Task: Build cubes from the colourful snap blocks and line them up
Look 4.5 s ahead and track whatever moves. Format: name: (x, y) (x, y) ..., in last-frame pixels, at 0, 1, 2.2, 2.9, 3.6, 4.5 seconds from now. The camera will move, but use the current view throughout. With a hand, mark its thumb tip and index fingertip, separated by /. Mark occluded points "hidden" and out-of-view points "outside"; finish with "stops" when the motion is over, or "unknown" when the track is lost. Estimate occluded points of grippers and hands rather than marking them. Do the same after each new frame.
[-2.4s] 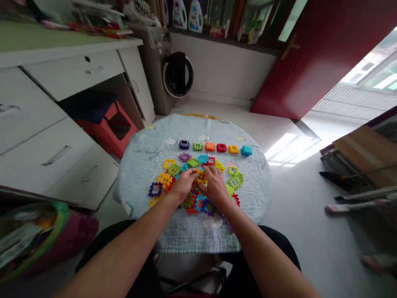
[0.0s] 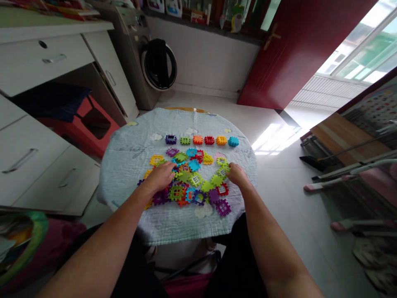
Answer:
lime green snap block stack: (223, 171) (190, 169) (193, 175) (191, 172) (190, 174) (157, 139)
left hand: (174, 173)/(178, 168) (188, 168)/(191, 165) (195, 171)/(196, 170) (192, 171)/(190, 166) (191, 180)/(192, 169) (154, 144)/(159, 137)
right hand: (228, 174)/(227, 169) (203, 171)/(202, 170) (201, 174)/(199, 173) (193, 180)/(189, 170) (192, 180)/(187, 168) (203, 174)/(198, 165)

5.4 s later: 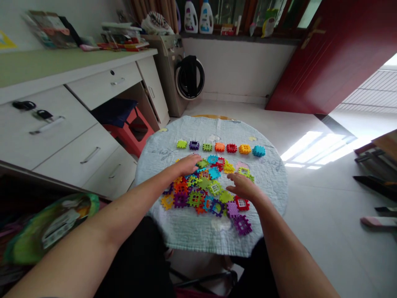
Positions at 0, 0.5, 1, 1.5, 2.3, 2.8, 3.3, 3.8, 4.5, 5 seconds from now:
green snap block stack: hidden hidden hidden (188, 166) (192, 165) (193, 162) (207, 171) (210, 172) (207, 145) (207, 146)
light blue frame snap block: hidden (192, 162) (179, 170) (169, 169) stops
left hand: (198, 168)/(204, 162) (197, 165)/(196, 164) (177, 171)/(182, 162) (168, 168)/(173, 163) (188, 171)/(190, 163) (191, 164)/(192, 160) (206, 167)/(209, 167) (211, 173)/(211, 168) (176, 154)/(175, 150) (175, 154)/(175, 150)
right hand: (229, 187)/(226, 180) (230, 187)/(227, 178) (230, 189)/(227, 179) (229, 190)/(225, 181) (216, 187)/(212, 181) (205, 189)/(207, 182) (209, 179)/(208, 168) (210, 179)/(206, 168) (208, 150)/(208, 142) (207, 150)/(208, 137)

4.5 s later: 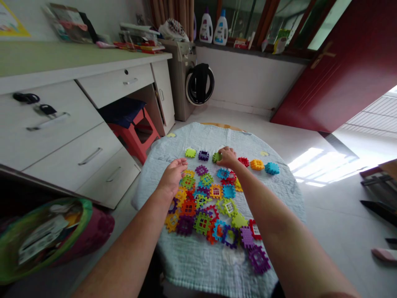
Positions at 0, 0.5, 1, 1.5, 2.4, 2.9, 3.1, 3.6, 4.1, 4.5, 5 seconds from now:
left hand: (188, 167)/(187, 161) (187, 166)/(187, 161) (171, 172)/(172, 166) (170, 182)/(172, 176) (173, 182)/(172, 175) (172, 182)/(171, 175) (172, 182)/(172, 176) (172, 181)/(171, 175) (172, 181)/(171, 175) (173, 182)/(171, 172) (174, 177)/(173, 173)
right hand: (218, 163)/(218, 154) (217, 163)/(220, 148) (268, 189)/(267, 182) (264, 199)/(260, 189) (241, 211)/(243, 207) (232, 216)/(237, 210) (222, 210)/(234, 202) (227, 205)/(235, 199) (220, 210)/(228, 201) (225, 212)/(229, 201) (226, 212)/(228, 203)

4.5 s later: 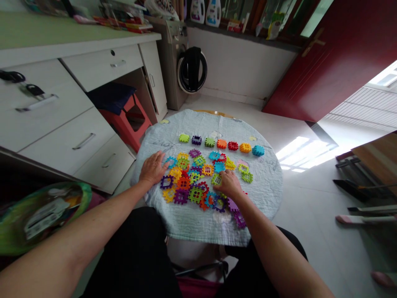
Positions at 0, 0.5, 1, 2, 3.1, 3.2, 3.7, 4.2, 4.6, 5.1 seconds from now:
lime green window snap block: (216, 179) (215, 180) (189, 142) (182, 136) stops
lime green frame snap block: (244, 169) (244, 169) (244, 169) (244, 169) (244, 169) (244, 169) (244, 169) (244, 169) (242, 168) (254, 167)
right hand: (215, 186)/(219, 178) (216, 186)/(218, 180) (190, 150)/(191, 141) (182, 141)/(184, 135) (240, 189)/(239, 186) (239, 189)/(238, 186) (242, 188)/(239, 188) (251, 174)/(250, 171) (242, 172)/(243, 164) (252, 169)/(254, 162)

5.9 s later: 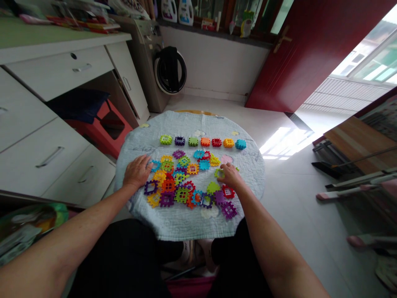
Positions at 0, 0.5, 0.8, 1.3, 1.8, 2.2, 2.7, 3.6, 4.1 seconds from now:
lime green solid snap block: (213, 187) (211, 187) (211, 187) (210, 178) (209, 179) (222, 166) (217, 171) stops
right hand: (220, 178)/(220, 170) (212, 192)/(213, 182) (213, 187)/(211, 182) (214, 178)/(209, 172) (208, 185)/(211, 177) (218, 169)/(222, 164) (217, 176)/(219, 169) stops

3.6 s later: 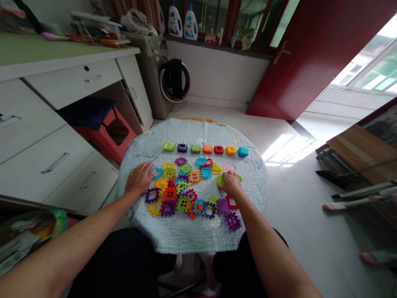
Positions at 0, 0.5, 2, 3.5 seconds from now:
lime green frame snap block: (220, 182) (219, 182) (214, 179) (164, 145)
lime green solid snap block: (220, 180) (219, 180) (215, 176) (164, 144)
right hand: (220, 186)/(222, 179) (218, 187)/(221, 178) (213, 183)/(212, 172) (167, 150)/(166, 140)

